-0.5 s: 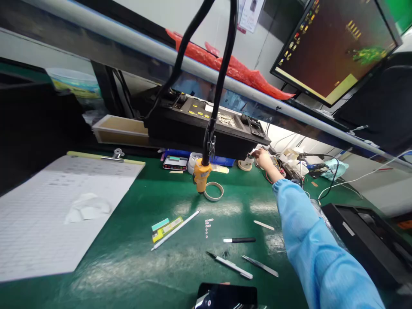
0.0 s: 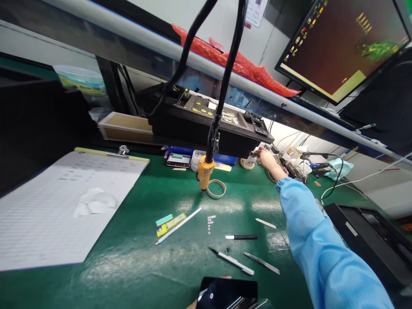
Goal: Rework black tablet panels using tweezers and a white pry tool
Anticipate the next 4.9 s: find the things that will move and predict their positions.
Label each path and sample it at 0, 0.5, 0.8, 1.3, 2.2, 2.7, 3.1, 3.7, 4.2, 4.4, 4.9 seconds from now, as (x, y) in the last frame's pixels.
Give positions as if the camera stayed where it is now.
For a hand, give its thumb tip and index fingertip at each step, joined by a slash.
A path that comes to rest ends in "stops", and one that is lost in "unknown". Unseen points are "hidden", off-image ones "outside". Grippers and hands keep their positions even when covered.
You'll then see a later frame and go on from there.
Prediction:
white wiping cloth: (258, 150) (267, 197) (243, 248) (203, 288) (200, 294) (205, 283) (202, 283) (202, 281) (202, 285) stops
right hand: (247, 150)/(250, 147) (264, 179)/(261, 180) (250, 246)/(237, 249) outside/(204, 303) outside outside/(199, 295) outside/(202, 299) (228, 308)/(203, 295) outside/(201, 299) outside/(202, 298) outside

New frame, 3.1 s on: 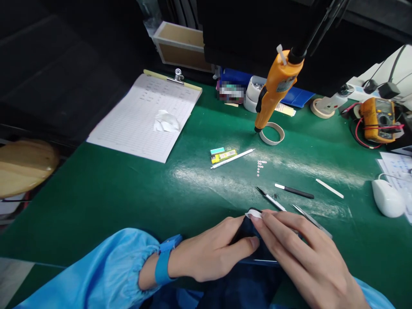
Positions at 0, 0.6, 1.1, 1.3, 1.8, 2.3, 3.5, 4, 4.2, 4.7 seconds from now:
black tablet panel: (253, 273) (254, 274) (255, 274) (255, 275) (254, 275) (255, 276) (256, 275) (258, 272) (258, 272) (263, 274)
white wiping cloth: (254, 214) (255, 212) (254, 215) (253, 214) (253, 214) (254, 213) (259, 221) (311, 187) stops
clear protective film: (263, 258) (264, 258) (264, 258) (264, 259) (264, 259) (265, 259) (270, 261) (283, 256) (283, 256) (287, 255)
left hand: (261, 238)/(275, 242) (261, 238)/(269, 251) (261, 239)/(269, 251) (261, 241)/(271, 247) (262, 242)/(272, 244) (262, 241)/(266, 249) (265, 241)/(261, 257) (263, 243)/(286, 233) (264, 242)/(286, 229) (266, 242)/(277, 222)
right hand: (283, 251)/(252, 224) (283, 247)/(253, 222) (280, 247)/(251, 224) (282, 250)/(252, 224) (260, 254)/(249, 230) (280, 248)/(252, 223) (291, 254)/(252, 232) (321, 180)/(320, 172) (321, 182)/(323, 185) (288, 199)/(290, 199)

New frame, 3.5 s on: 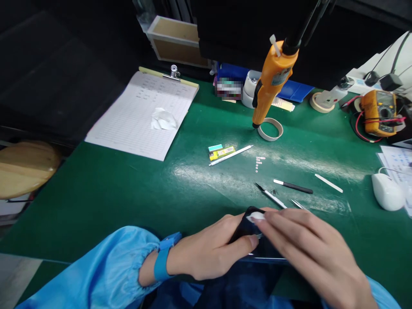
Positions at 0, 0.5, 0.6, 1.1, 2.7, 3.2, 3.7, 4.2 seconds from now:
white-handled craft knife: (272, 197) (272, 197) (272, 197) (280, 203) (311, 273) (299, 263) (288, 265) (280, 262)
white wiping cloth: (256, 216) (309, 183) stops
clear protective film: (267, 254) (280, 250) (280, 250) (284, 249) (277, 245) (265, 257) (261, 258) (260, 253)
left hand: (262, 235)/(258, 251) (260, 238)/(283, 227) (262, 237)/(284, 223) (263, 237)/(275, 217) (262, 239)/(282, 227) (262, 244)/(287, 229) (263, 250)/(298, 249) (259, 251)/(259, 261)
right hand: (287, 247)/(249, 227) (319, 175)/(318, 167) (319, 177)/(322, 180) (285, 194)/(288, 194) (312, 258)/(312, 258) (284, 263)/(269, 246) (277, 248)/(269, 238) (276, 247)/(261, 229)

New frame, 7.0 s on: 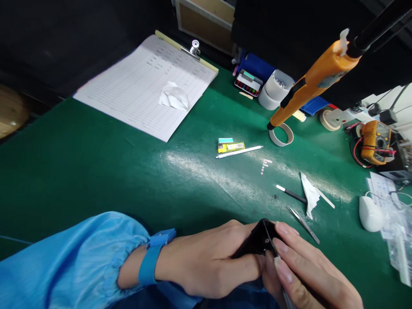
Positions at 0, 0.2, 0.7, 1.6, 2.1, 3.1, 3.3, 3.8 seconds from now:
black tablet panel: (257, 247) (258, 247) (257, 247) (258, 247) (258, 247) (263, 251) stops
white-handled craft knife: (281, 276) (281, 276) (280, 276) (281, 277) (281, 277) (299, 280) (300, 281) (296, 280)
left hand: (276, 270)/(283, 271) (276, 272)/(277, 274) (281, 273)/(286, 278) (276, 272)/(291, 289) (271, 267)/(285, 289) (268, 263)/(259, 264) (270, 264)/(259, 267) (269, 264)/(254, 269)
right hand: (270, 251)/(276, 246) (270, 250)/(280, 253) (268, 250)/(279, 253) (271, 250)/(286, 258) (268, 249)/(282, 252) (280, 253)/(304, 260) (270, 255)/(289, 262) (299, 281)/(289, 265)

